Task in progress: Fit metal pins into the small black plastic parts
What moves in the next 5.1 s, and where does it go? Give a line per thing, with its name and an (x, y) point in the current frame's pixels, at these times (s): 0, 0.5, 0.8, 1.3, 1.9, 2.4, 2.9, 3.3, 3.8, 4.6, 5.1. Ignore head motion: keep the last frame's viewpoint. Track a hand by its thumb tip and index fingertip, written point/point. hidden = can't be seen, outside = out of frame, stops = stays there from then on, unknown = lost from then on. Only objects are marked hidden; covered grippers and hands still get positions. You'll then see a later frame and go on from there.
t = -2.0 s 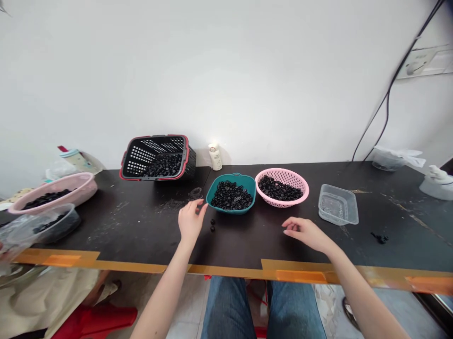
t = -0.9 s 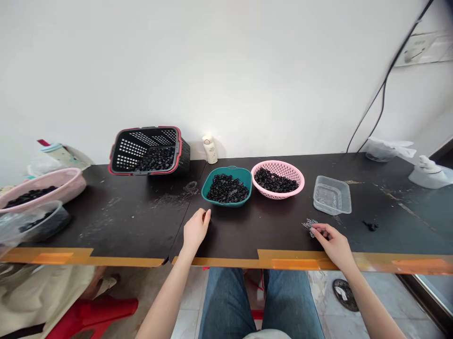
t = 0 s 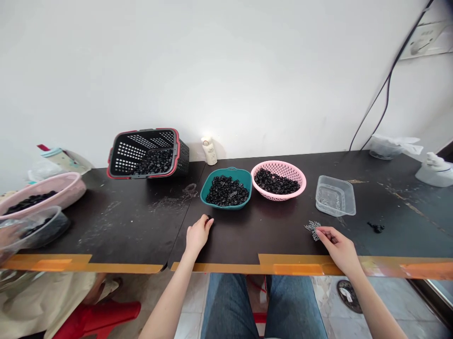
small black plastic part: hidden hidden hidden hidden hidden (206, 225) (202, 219) (205, 223) (241, 226) (258, 208) (259, 210)
thin metal pin: hidden hidden hidden hidden hidden (304, 221) (281, 219) (275, 220) (266, 214) (261, 207) (261, 209)
left hand: (212, 220)/(209, 224) (208, 220)/(204, 224) (205, 219)/(202, 223) (204, 218)/(201, 222) (207, 229)/(208, 223) (204, 229)/(207, 225) (200, 224)/(202, 218) (205, 226)/(207, 221) (239, 230)/(243, 222) (259, 207)/(260, 208) (260, 208)/(261, 212)
right hand: (319, 233)/(317, 231) (317, 230)/(316, 228) (309, 227)/(309, 229) (309, 225)/(309, 230) (311, 223)/(308, 222) (306, 224)/(305, 222) (283, 222)/(283, 219) (277, 222)/(277, 220) (267, 216)/(269, 210) (264, 208)/(264, 207) (263, 210)/(263, 210)

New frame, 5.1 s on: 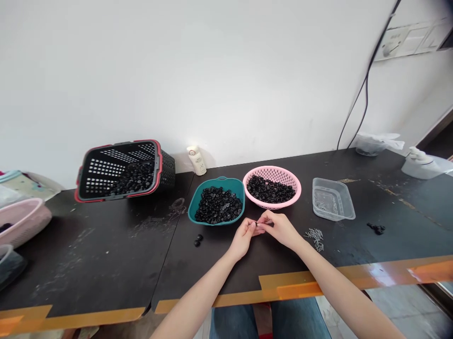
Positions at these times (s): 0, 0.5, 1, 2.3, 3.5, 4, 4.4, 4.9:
left hand: (256, 223)/(257, 226) (254, 222)/(257, 223) (256, 225)/(258, 223) (259, 229)/(260, 221) (261, 230)/(259, 224) stops
right hand: (259, 225)/(260, 225) (265, 206)/(264, 204) (255, 189)/(258, 192) (264, 222)/(260, 217) (263, 223)/(261, 224) (263, 224)/(264, 227) (263, 223)/(265, 228) (263, 223)/(266, 224)

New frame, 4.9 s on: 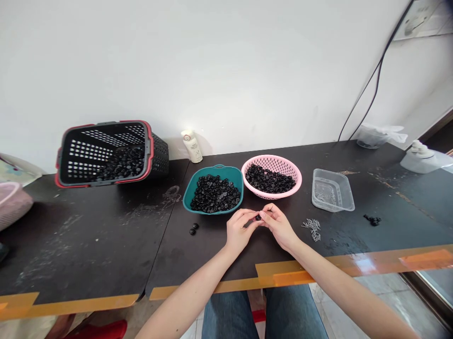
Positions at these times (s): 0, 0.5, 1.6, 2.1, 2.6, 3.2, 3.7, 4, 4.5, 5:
right hand: (262, 213)/(265, 215) (260, 215)/(258, 217) (260, 216)/(256, 220) (261, 213)/(254, 217) (260, 214)/(253, 218) (260, 215)/(252, 219) (260, 217)/(255, 221) (259, 216)/(258, 223) (262, 213)/(257, 218) (257, 220)/(255, 224)

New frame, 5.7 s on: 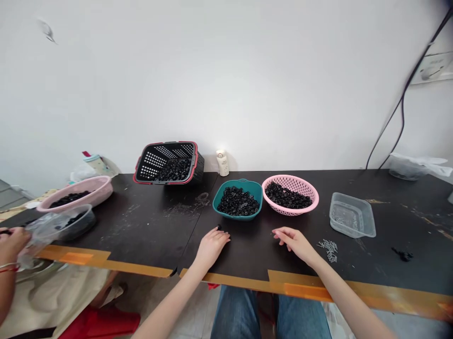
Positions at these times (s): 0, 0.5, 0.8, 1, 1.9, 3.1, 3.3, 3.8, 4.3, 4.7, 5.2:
round black plastic cap: hidden hidden hidden hidden hidden hidden hidden hidden hidden (278, 204) (271, 220)
left hand: (230, 241)/(232, 239) (230, 193)/(231, 191) (234, 190)/(235, 187) (235, 190)/(235, 185) (274, 229)/(271, 224) (275, 227)/(274, 231) (274, 225)/(274, 231) (273, 225)/(276, 224) (272, 224)/(276, 225) (271, 225)/(269, 221) (270, 226)/(270, 222)
right hand: (277, 233)/(272, 233) (329, 246)/(324, 242) (345, 254)/(338, 250) (341, 250)/(336, 246) (278, 222)/(278, 222) (277, 226)/(283, 228) (276, 225)/(278, 227) (283, 198)/(278, 197) (282, 200)/(277, 200) (280, 205)/(276, 200) (274, 220)/(271, 218)

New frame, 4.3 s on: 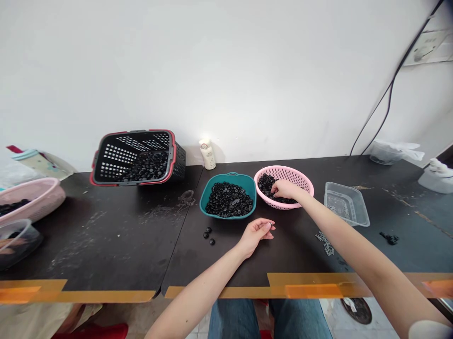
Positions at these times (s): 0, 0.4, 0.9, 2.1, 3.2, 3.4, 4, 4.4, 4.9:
round black plastic cap: hidden (276, 202) (269, 220) (268, 222) stops
left hand: (271, 225)/(274, 224) (269, 226)/(266, 221) (268, 228)/(268, 222) (270, 228)/(266, 224) (272, 229)/(267, 219) (268, 227)/(269, 219) stops
right hand: (277, 194)/(271, 195) (280, 204)/(274, 198) (272, 220)/(268, 217) (272, 220)/(267, 218) (272, 221)/(267, 221) (273, 221)/(270, 222) stops

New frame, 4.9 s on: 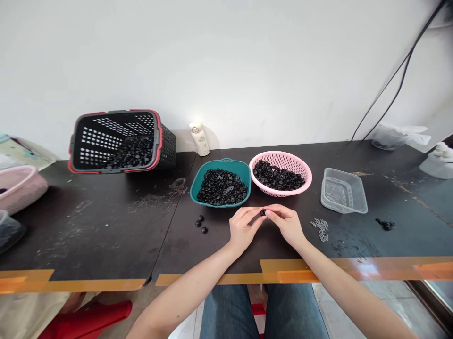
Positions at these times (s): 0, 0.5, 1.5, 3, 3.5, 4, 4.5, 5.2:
right hand: (267, 213)/(265, 210) (268, 214)/(264, 209) (268, 215)/(265, 211) (267, 215)/(269, 212) (268, 217)/(270, 216) (270, 216)/(275, 214) (269, 216)/(273, 216) (269, 217)/(280, 217)

